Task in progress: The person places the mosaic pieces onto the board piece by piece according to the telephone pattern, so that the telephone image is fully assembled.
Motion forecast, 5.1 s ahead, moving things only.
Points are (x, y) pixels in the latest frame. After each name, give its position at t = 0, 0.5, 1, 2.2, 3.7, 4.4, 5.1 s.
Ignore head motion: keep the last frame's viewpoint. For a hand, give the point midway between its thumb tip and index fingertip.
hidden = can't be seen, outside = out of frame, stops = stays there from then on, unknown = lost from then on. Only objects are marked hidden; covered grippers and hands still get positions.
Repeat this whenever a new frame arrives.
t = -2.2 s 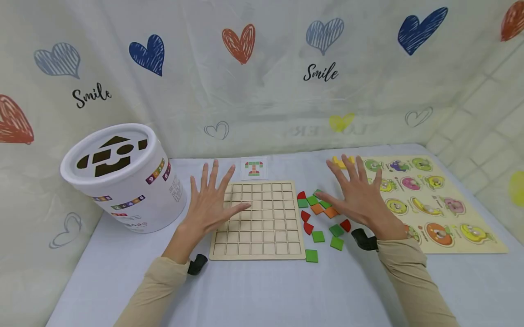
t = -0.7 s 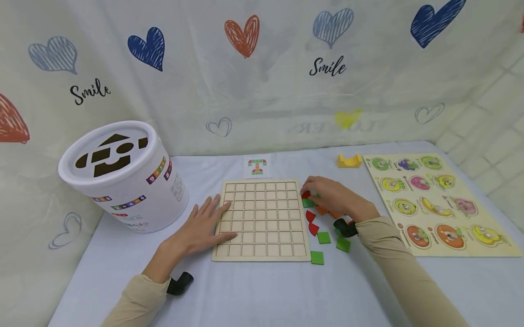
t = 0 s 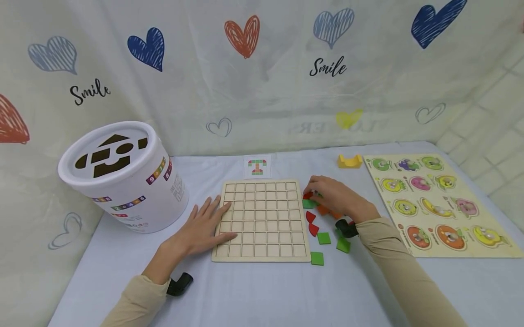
red quarter-circle mosaic piece: (308, 195) (311, 195) (312, 195) (288, 190) (280, 195) stops
right hand: (316, 200) (317, 200) (318, 201) (293, 193) (286, 194) stops

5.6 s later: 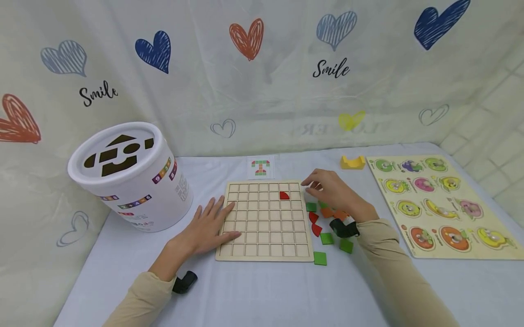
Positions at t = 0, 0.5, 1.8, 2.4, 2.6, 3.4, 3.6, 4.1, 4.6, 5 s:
green square mosaic piece: (311, 207) (311, 207) (312, 207) (313, 207) (313, 207) (281, 194) (277, 194) stops
right hand: (311, 190) (320, 205) (318, 210) (319, 210) (319, 210) (287, 195) (283, 193) (279, 196) stops

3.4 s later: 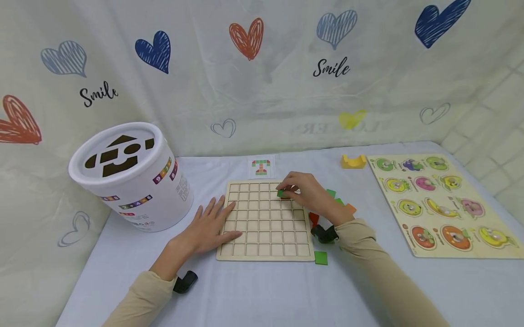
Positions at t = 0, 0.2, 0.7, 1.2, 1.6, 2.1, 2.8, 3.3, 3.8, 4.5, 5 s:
right hand: (288, 195) (284, 193) (279, 195) (279, 195) (279, 194) (279, 194) (279, 194) (279, 196) (315, 191) (335, 195) (336, 194)

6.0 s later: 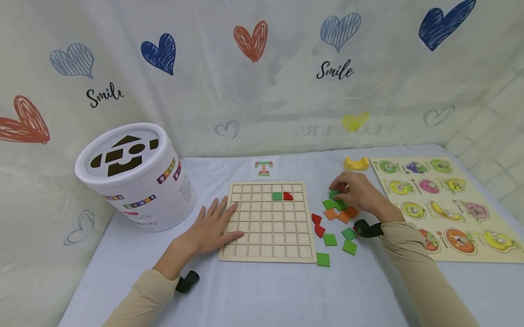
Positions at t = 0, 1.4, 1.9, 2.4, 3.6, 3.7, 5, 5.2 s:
green square mosaic piece: (334, 194) (267, 196) stops
right hand: (340, 196) (272, 197) (271, 197) (271, 195) (270, 196) (270, 196) (314, 208) (323, 220)

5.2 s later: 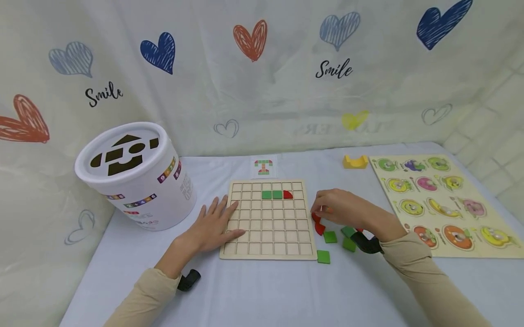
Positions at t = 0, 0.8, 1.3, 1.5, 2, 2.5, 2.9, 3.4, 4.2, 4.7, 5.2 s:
green square mosaic piece: (348, 232) (349, 231) (351, 231) (351, 230) (345, 226) (308, 213) (277, 203) (257, 195) stops
right hand: (323, 218) (352, 238) (353, 238) (353, 235) (351, 230) (315, 215) (283, 204) (262, 193) stops

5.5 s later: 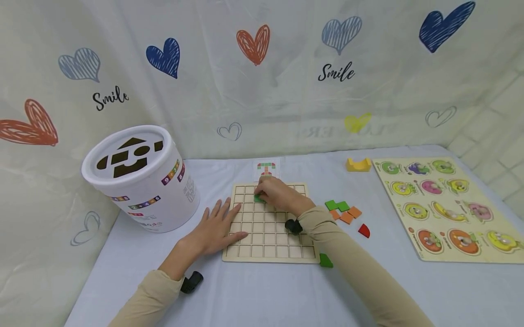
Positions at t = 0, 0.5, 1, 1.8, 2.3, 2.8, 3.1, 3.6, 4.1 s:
red quarter-circle mosaic piece: hidden hidden hidden (319, 217) (320, 217) (320, 218) (321, 219) (319, 214) (292, 202)
right hand: (263, 198) (275, 200) (313, 221) (322, 221) (324, 221) (324, 222) (325, 225) (322, 218) (295, 206)

